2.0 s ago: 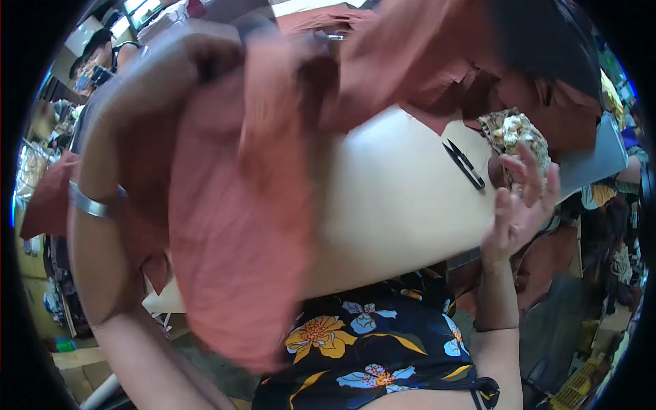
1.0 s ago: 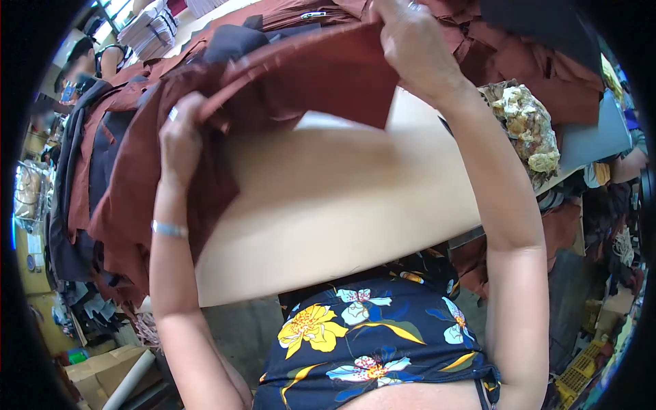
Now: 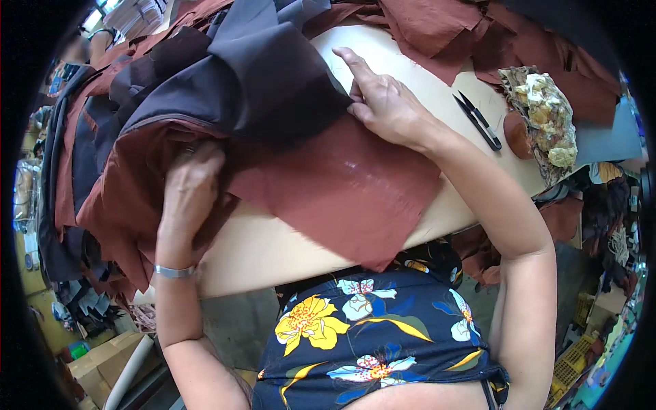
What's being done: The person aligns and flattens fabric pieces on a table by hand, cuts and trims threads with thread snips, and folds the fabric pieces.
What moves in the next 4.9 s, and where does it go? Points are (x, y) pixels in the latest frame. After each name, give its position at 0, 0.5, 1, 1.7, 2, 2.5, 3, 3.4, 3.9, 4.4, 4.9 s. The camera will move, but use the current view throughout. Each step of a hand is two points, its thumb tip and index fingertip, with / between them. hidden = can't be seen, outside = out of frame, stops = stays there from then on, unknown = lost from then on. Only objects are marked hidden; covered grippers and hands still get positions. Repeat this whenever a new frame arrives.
rust-brown and charcoal sewn fabric piece: (256, 143) (268, 120) (220, 131) (258, 135) (268, 120) (281, 113) (289, 107) (292, 105) (292, 106) (293, 107) (301, 106)
left hand: (211, 175)/(215, 164) (248, 132)/(257, 99) (313, 166)/(314, 134) (232, 99)/(226, 85) (249, 96)/(244, 74) (359, 160)/(374, 142) (362, 158)/(368, 138) (363, 160)/(367, 140) (365, 156)/(370, 146) (371, 153)/(376, 143) (376, 158)/(384, 152)
right hand: (355, 105)/(341, 51) (361, 103)/(342, 53) (347, 106)/(338, 50) (351, 102)/(341, 47) (366, 98)/(353, 47) (405, 118)/(389, 73) (404, 120)/(388, 74) (405, 121)/(389, 76) (404, 119)/(388, 76) (401, 117)/(384, 76) (396, 114)/(381, 76)

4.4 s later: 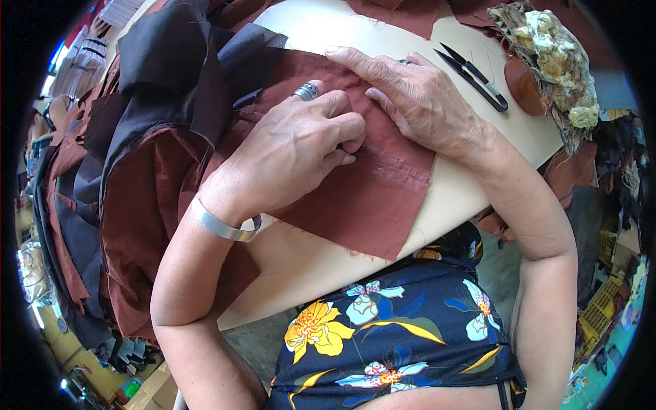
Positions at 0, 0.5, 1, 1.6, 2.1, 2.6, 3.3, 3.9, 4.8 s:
rust-brown and charcoal sewn fabric piece: (228, 133) (236, 130) (247, 129) (248, 131) (240, 128) (233, 131) (233, 120) (236, 132) (239, 157)
black thread snips: (473, 78) (473, 78) (473, 78) (473, 78) (473, 78) (473, 78) (473, 78) (473, 78) (423, 99)
left hand: (345, 153)/(346, 141) (351, 157)/(360, 148) (370, 160)/(393, 158) (391, 170)/(412, 167) (348, 166)/(371, 150) (338, 158)/(347, 151) (330, 167)/(351, 153) (329, 179)/(359, 170) (331, 208)/(344, 188)
right hand: (374, 93)/(333, 51) (365, 93)/(328, 53) (365, 100)/(327, 54) (362, 103)/(325, 57) (367, 93)/(326, 59) (370, 89)/(330, 54) (370, 92)/(329, 60) (389, 102)/(352, 70) (444, 132)/(421, 86)

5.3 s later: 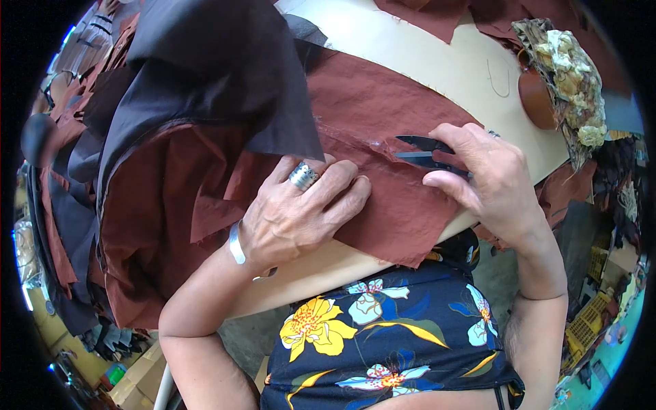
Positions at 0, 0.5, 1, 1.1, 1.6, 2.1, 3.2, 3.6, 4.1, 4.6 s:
rust-brown and charcoal sewn fabric piece: (251, 143) (250, 140) (254, 140) (254, 140) (257, 141) (257, 139) (259, 137) (259, 134) (254, 120) (242, 126)
black thread snips: (430, 154) (401, 145) (403, 147) (401, 143) (443, 140) (407, 144) (363, 130) (346, 121) (340, 119) (351, 126)
left hand: (340, 207)/(361, 185) (336, 211)/(364, 184) (334, 215)/(368, 182) (333, 215)/(367, 182) (336, 212)/(371, 181) (337, 214)/(370, 180) (337, 217)/(372, 181) (336, 215)/(375, 182) (320, 180)/(320, 159) (329, 181)/(317, 162)
right hand: (439, 169)/(440, 136) (420, 164)/(408, 123) (423, 166)/(410, 128) (422, 159)/(411, 123) (454, 158)/(450, 122) (424, 160)/(415, 124) (383, 150)/(373, 116) (365, 142)/(360, 113) (367, 133)/(364, 126) (384, 136)/(381, 131)

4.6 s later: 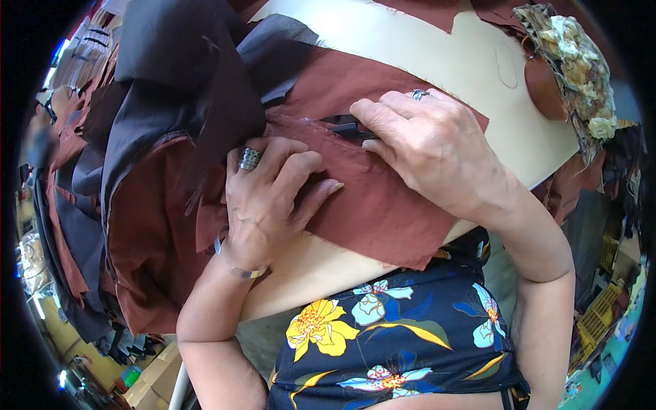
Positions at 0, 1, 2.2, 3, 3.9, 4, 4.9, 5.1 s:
rust-brown and charcoal sewn fabric piece: (238, 133) (240, 129) (236, 134) (250, 125) (233, 116) (232, 111) (247, 118) (248, 125)
black thread snips: (348, 127) (302, 114) (296, 112) (452, 49) stops
left hand: (330, 184)/(316, 165) (326, 183)/(311, 163) (335, 185)/(316, 167) (352, 162)/(377, 140) (336, 143)/(338, 132) (325, 140)/(328, 130) (260, 144)/(270, 126) (234, 136)/(237, 119)
right hand: (384, 135)/(381, 130) (326, 128)/(318, 107) (331, 123)/(312, 98) (429, 88)/(410, 53) (427, 76)/(389, 46) (427, 77)/(390, 47) (426, 73)/(391, 48) (386, 81)/(353, 57)

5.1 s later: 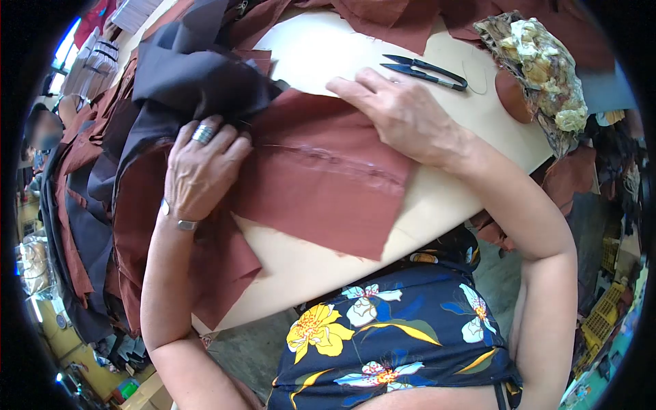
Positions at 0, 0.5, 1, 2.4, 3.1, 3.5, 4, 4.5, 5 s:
rust-brown and charcoal sewn fabric piece: (251, 143) (236, 160) (244, 157) (240, 156) (244, 156) (242, 158) (237, 157) stops
left hand: (238, 153)/(241, 138) (352, 193)/(378, 170) (353, 208)/(387, 181) (356, 216)/(387, 186) (348, 214)/(379, 182) (348, 214)/(374, 177) (321, 207)/(351, 167) (337, 217)/(364, 179) (315, 196)/(334, 154)
right hand: (364, 104)/(335, 85) (369, 114)/(350, 67) (387, 120)/(359, 76) (385, 109)/(352, 77) (383, 107)/(345, 69) (391, 163)/(356, 78) (363, 106)/(325, 58) (362, 101)/(322, 59) (352, 91)/(312, 58)

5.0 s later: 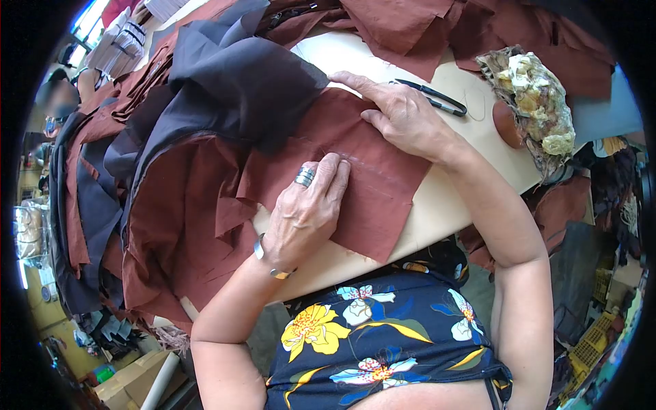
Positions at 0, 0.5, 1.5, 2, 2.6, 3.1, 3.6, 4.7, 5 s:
rust-brown and charcoal sewn fabric piece: (256, 154) (252, 158) (217, 145) (218, 152) (207, 153) (207, 148) (209, 143) (212, 144) (217, 142)
left hand: (323, 197)/(345, 162) (335, 203)/(359, 167) (303, 181)/(291, 152) (288, 160)/(275, 144) (290, 150)/(276, 139) (290, 148)/(276, 139) (290, 146)/(279, 140) (286, 156)/(282, 143) (291, 157)/(281, 130)
right hand: (366, 109)/(336, 76) (372, 110)/(340, 74) (351, 109)/(329, 54) (353, 109)/(330, 58) (359, 107)/(326, 57) (359, 108)/(328, 59) (360, 108)/(325, 61) (344, 97)/(316, 46) (343, 98)/(321, 47)

